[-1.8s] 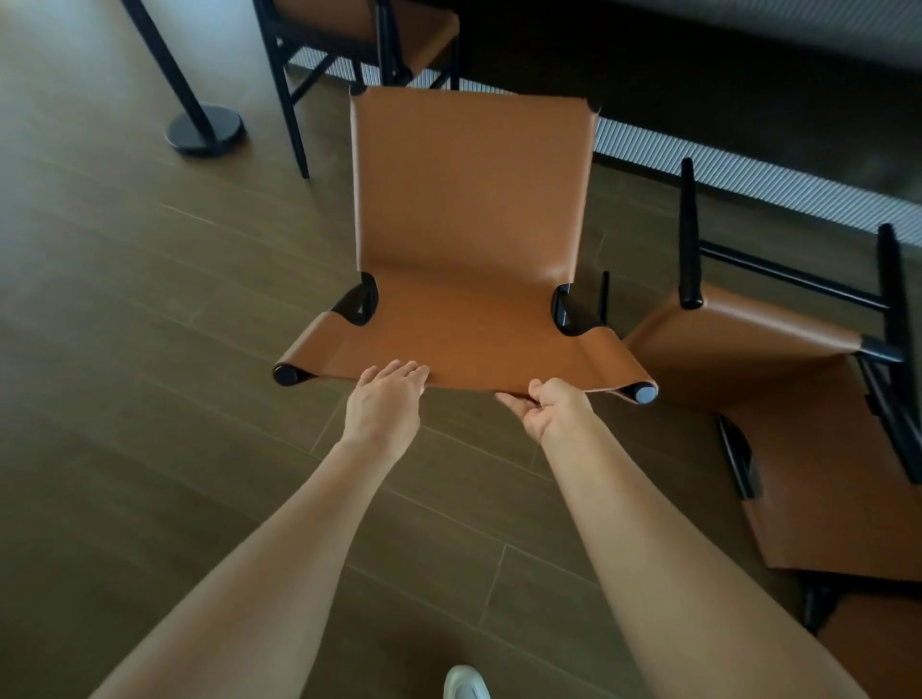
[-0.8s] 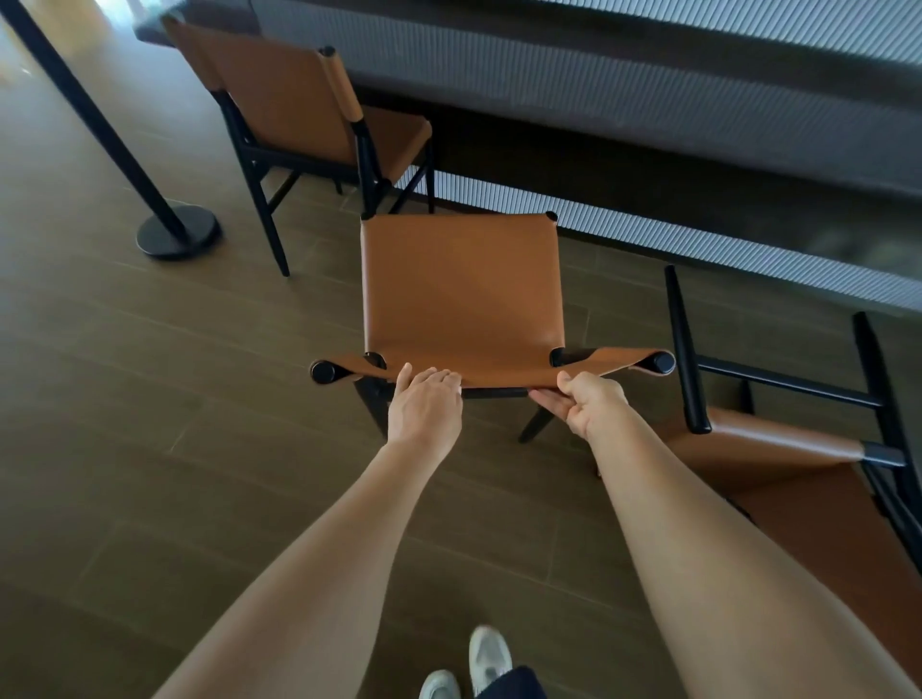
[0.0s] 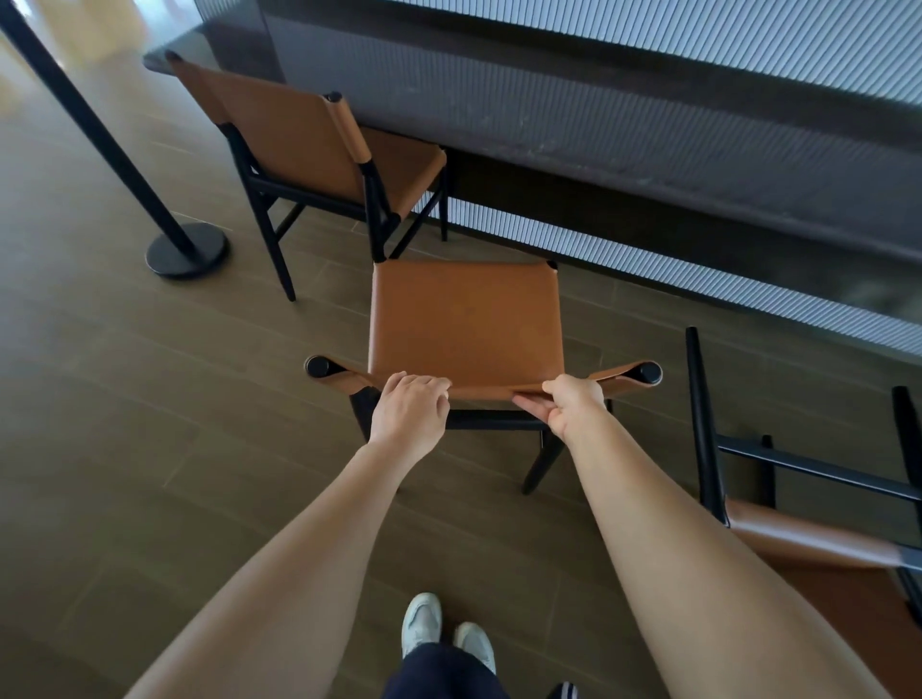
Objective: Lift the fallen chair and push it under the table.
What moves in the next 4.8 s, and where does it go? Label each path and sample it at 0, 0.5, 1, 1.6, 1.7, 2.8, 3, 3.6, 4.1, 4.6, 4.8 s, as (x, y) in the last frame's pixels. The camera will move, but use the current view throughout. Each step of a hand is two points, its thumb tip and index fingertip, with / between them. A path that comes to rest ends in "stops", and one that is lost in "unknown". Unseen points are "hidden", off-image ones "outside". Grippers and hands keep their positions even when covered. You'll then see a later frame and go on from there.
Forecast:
brown leather chair with black frame: (467, 353) (454, 318) (445, 305) (438, 281) (438, 276) (475, 179) (465, 163) (449, 160) (476, 134) (503, 117) (518, 90)
left hand: (436, 386)/(444, 373) (438, 384)/(452, 351) (423, 337)/(422, 367) (430, 314)/(429, 328) (432, 312)/(428, 324) (424, 203)/(419, 218) (428, 201)/(424, 211) (426, 220)/(425, 223) (442, 202)/(443, 188) (474, 184)/(472, 174) (482, 156)/(481, 150)
right hand: (544, 393)/(547, 377) (537, 368)/(545, 361) (540, 344)/(539, 356) (548, 330)/(556, 337) (550, 321)/(557, 330) (550, 219)/(551, 228) (554, 209)/(552, 221) (557, 229)/(561, 225) (566, 222)/(570, 214) (581, 213)/(585, 202) (585, 188)/(587, 182)

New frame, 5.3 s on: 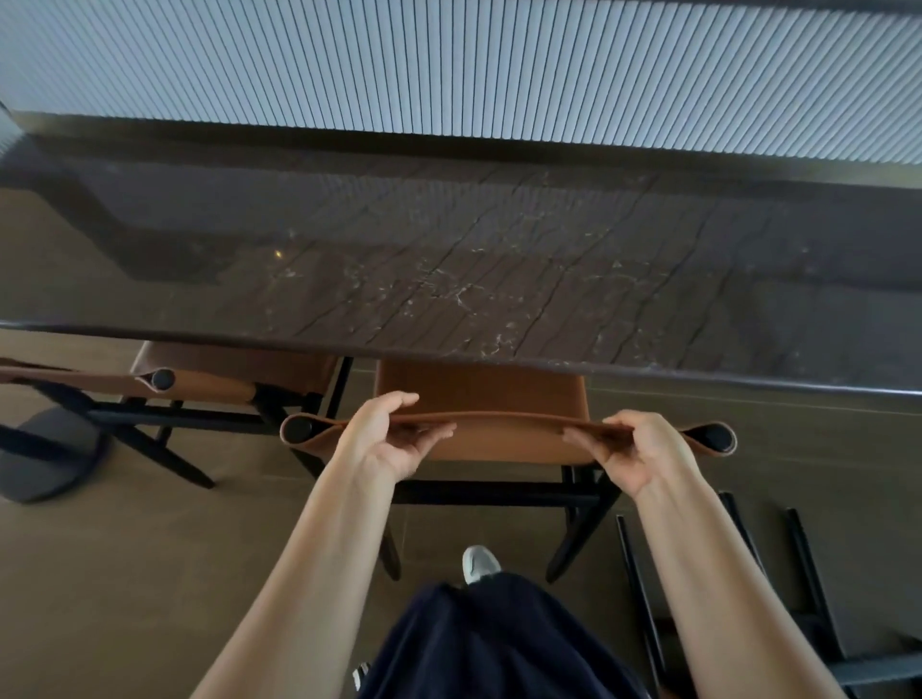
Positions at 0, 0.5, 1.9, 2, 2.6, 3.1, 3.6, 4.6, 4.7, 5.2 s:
brown leather chair with black frame: (487, 429) (487, 429) (465, 405) (465, 404) (548, 495) stops
left hand: (428, 398)/(424, 402) (428, 437)/(421, 422) (393, 401)/(393, 391) (393, 397)/(395, 393) (492, 504)/(496, 486) (648, 634)/(662, 597) outside unknown
right hand: (596, 422)/(590, 419) (600, 441)/(595, 431) (543, 410)/(540, 412) (553, 410)/(547, 413) (697, 594)/(679, 576) outside outside unknown

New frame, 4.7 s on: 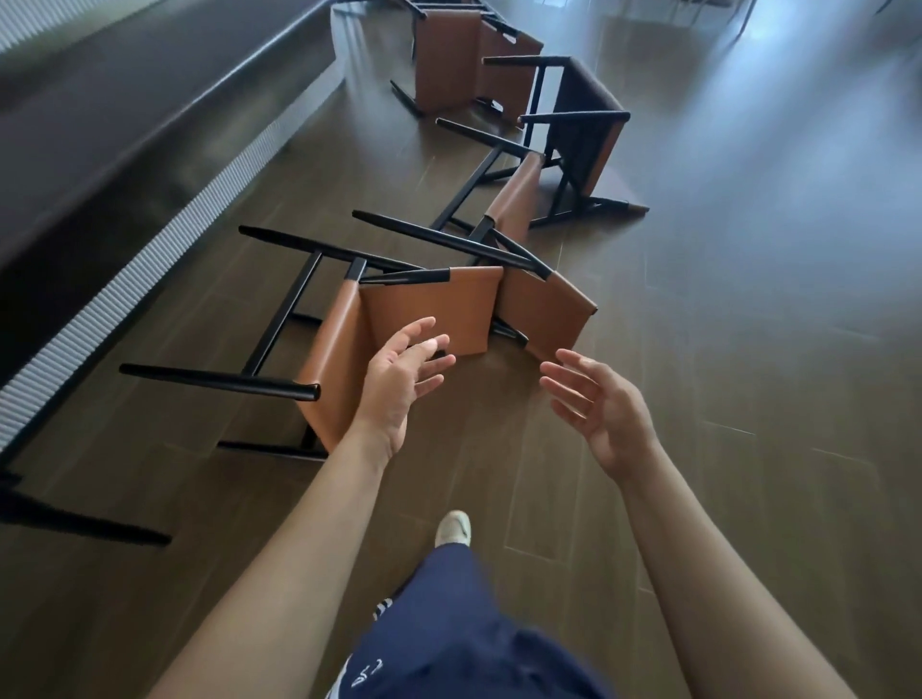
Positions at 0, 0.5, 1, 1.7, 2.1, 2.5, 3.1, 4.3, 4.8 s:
left hand: (430, 342)/(437, 321) (474, 245)/(479, 235) (508, 231)/(509, 222) (513, 272)/(513, 264) (492, 317)/(492, 310) (485, 324)/(483, 318) (487, 325)/(486, 320) unknown
right hand: (578, 360)/(557, 353) (571, 261)/(554, 260) (580, 229)/(565, 232) (550, 269)/(540, 272) (516, 309)/(510, 310) (498, 312)/(495, 308) (490, 304)/(489, 314) (494, 327)/(505, 342) (469, 317)/(486, 330)

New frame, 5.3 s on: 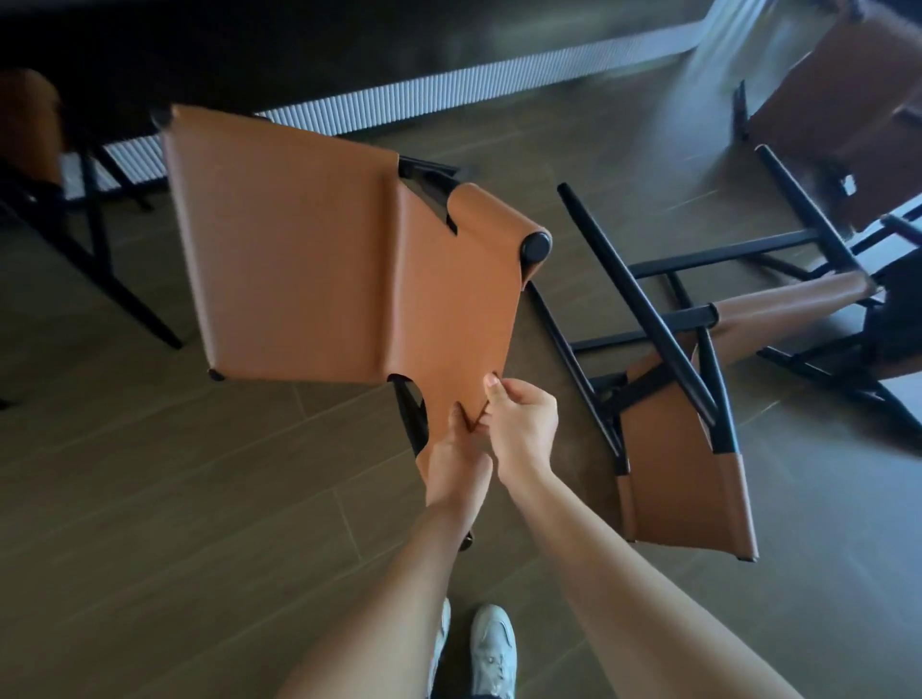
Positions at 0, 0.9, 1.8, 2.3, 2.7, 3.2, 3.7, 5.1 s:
brown leather chair with black frame: (389, 281) (312, 204) (324, 217) (322, 228) (315, 236) (322, 235) (324, 238) (311, 217)
left hand: (479, 433)/(459, 402) (285, 290)/(312, 298) (207, 197)/(246, 204) (195, 201)/(246, 206) (172, 162)/(191, 162) (140, 178)/(162, 226) (159, 248)/(176, 246) (160, 214)/(162, 204)
right hand: (491, 378)/(480, 405) (355, 200)/(336, 211) (339, 202)/(324, 196) (328, 197)/(350, 213) (341, 200)/(347, 218) (396, 232)/(403, 225) (396, 246)/(400, 227) (395, 225)/(401, 221)

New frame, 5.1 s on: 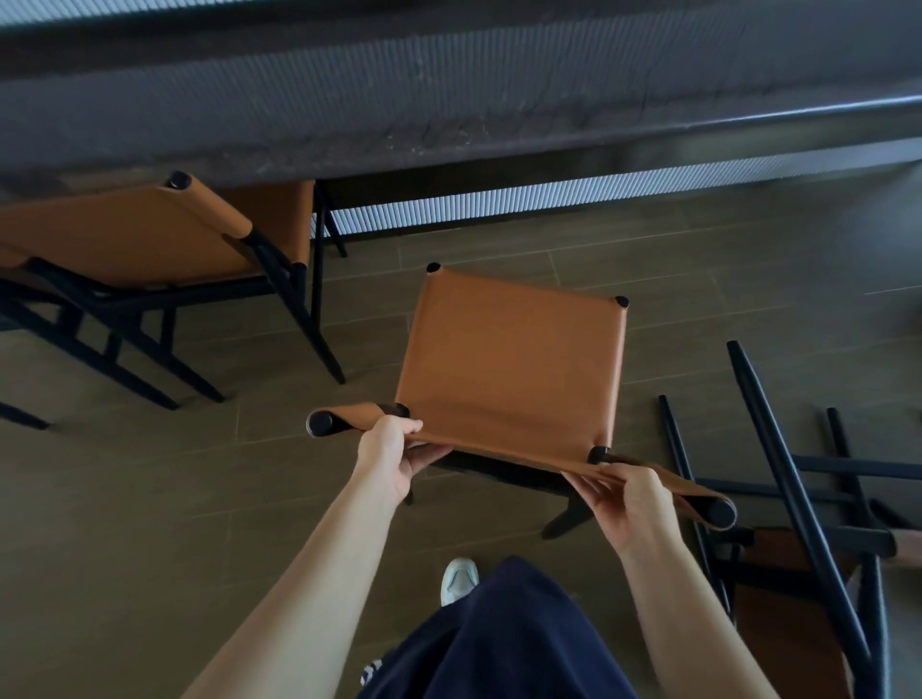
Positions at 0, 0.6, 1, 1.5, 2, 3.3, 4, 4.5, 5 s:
brown leather chair with black frame: (507, 396) (521, 334) (538, 286) (546, 247) (528, 189) (464, 144) (456, 168) (448, 178) (446, 185)
left hand: (422, 430)/(423, 418) (445, 316)/(444, 313) (456, 261)/(452, 253) (469, 212)/(470, 204) (443, 153)/(440, 145) (393, 110)/(383, 118) (397, 137)/(398, 133) (394, 161)/(389, 150) (394, 181)/(391, 172)
right hand: (593, 475)/(593, 451) (626, 356)/(623, 348) (636, 296)/(644, 285) (647, 241)/(653, 228) (625, 157)/(638, 139) (532, 89)/(536, 93) (506, 126)/(529, 131) (500, 163)/(514, 165) (492, 175)/(504, 175)

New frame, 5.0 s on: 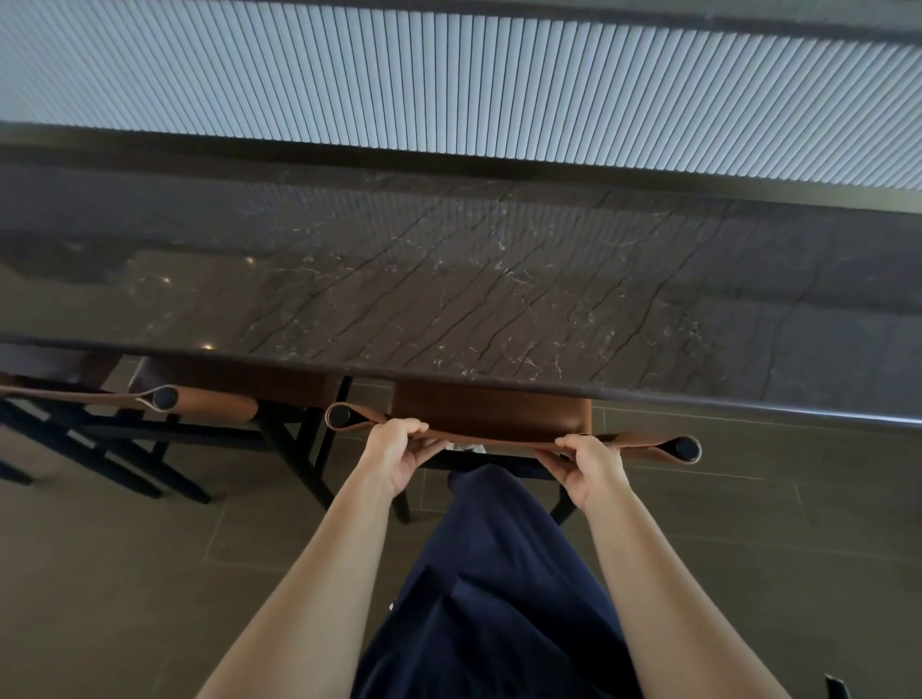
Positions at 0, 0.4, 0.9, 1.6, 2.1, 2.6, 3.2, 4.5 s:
brown leather chair with black frame: (493, 429) (497, 432) (509, 431) (514, 436) (494, 443) stops
left hand: (426, 431)/(426, 420) (421, 424)/(429, 428) (422, 429)/(428, 428) (427, 436)/(433, 436) (429, 435)/(437, 441) (657, 674)/(688, 697) outside unknown
right hand: (554, 447)/(570, 432) (552, 442)/(568, 434) (561, 445)/(573, 437) (573, 450)/(580, 439) (668, 551)/(619, 535) outside unknown

